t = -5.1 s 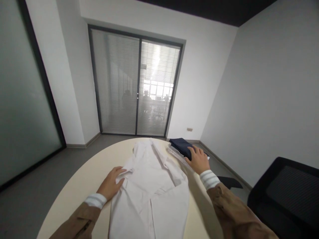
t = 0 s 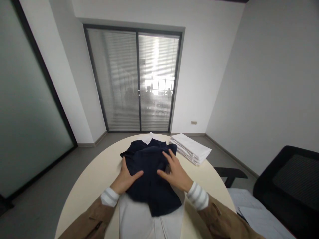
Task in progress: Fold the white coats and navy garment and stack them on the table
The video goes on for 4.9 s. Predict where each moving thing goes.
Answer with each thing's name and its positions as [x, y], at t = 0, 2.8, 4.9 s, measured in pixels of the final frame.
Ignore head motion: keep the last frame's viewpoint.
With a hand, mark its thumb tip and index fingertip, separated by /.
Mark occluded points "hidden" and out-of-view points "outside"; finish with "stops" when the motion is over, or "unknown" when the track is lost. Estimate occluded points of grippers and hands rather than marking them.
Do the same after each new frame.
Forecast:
navy garment: [151, 174] hidden [138, 230]
white coat: [192, 147] [189, 175] [177, 164]
right hand: [160, 172]/[163, 154] [203, 180]/[199, 178] [212, 107]/[211, 114]

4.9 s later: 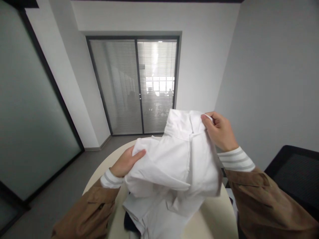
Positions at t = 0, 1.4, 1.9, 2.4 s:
white coat: [172, 169] [194, 150] [157, 180] [157, 179]

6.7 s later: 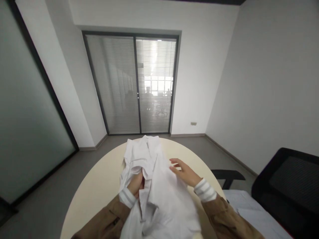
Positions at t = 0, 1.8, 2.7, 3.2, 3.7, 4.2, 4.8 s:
white coat: [163, 196] [145, 189] [145, 177] [147, 177] [148, 178] [144, 172] [142, 174]
left hand: [148, 165]/[153, 162] [139, 163]/[131, 158] [139, 151]/[134, 146] [153, 162]/[151, 154] [152, 170]/[151, 162] [147, 162]/[148, 154] [142, 208]/[150, 175]
right hand: [170, 170]/[169, 162] [149, 169]/[154, 155] [160, 165]/[164, 156] [153, 169]/[153, 161] [156, 152]/[157, 150] [154, 152]/[153, 149] [157, 162]/[159, 151]

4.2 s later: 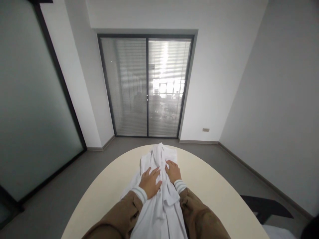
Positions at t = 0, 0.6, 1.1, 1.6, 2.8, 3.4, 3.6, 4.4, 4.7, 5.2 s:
white coat: [157, 196] [155, 203] [120, 206] [111, 182] [114, 191] [114, 191] [114, 191] [113, 192] [115, 199] [128, 206]
left hand: [160, 181]/[160, 169] outside/[164, 202] [146, 221]/[140, 186] [131, 186]/[130, 169] [163, 205]/[165, 191] unknown
right hand: [167, 166]/[165, 161] [173, 182]/[175, 166] [175, 229]/[169, 210] [178, 217]/[171, 206] [179, 196]/[178, 183] unknown

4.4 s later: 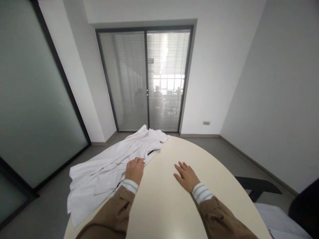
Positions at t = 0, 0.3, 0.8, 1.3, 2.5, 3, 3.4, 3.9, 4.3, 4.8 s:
white coat: [115, 169] [117, 174] [128, 179] [133, 182] [154, 197] [169, 201] [172, 203] [173, 196] [171, 197] [174, 198]
left hand: [142, 163]/[144, 161] [147, 166]/[150, 164] [166, 182]/[169, 181] [154, 188]/[157, 180] outside/[192, 229] [169, 232]/[168, 202] [166, 188]/[166, 177] [159, 178]/[160, 169] [151, 174]/[155, 166] [159, 183]/[161, 179]
right hand: [175, 174]/[175, 165] [176, 174]/[175, 165] [170, 180]/[165, 163] [182, 171]/[174, 164] [177, 175]/[180, 163] [181, 190]/[182, 172] [186, 170]/[186, 168] [190, 172]/[190, 164] [187, 170]/[186, 159] [186, 163]/[186, 163]

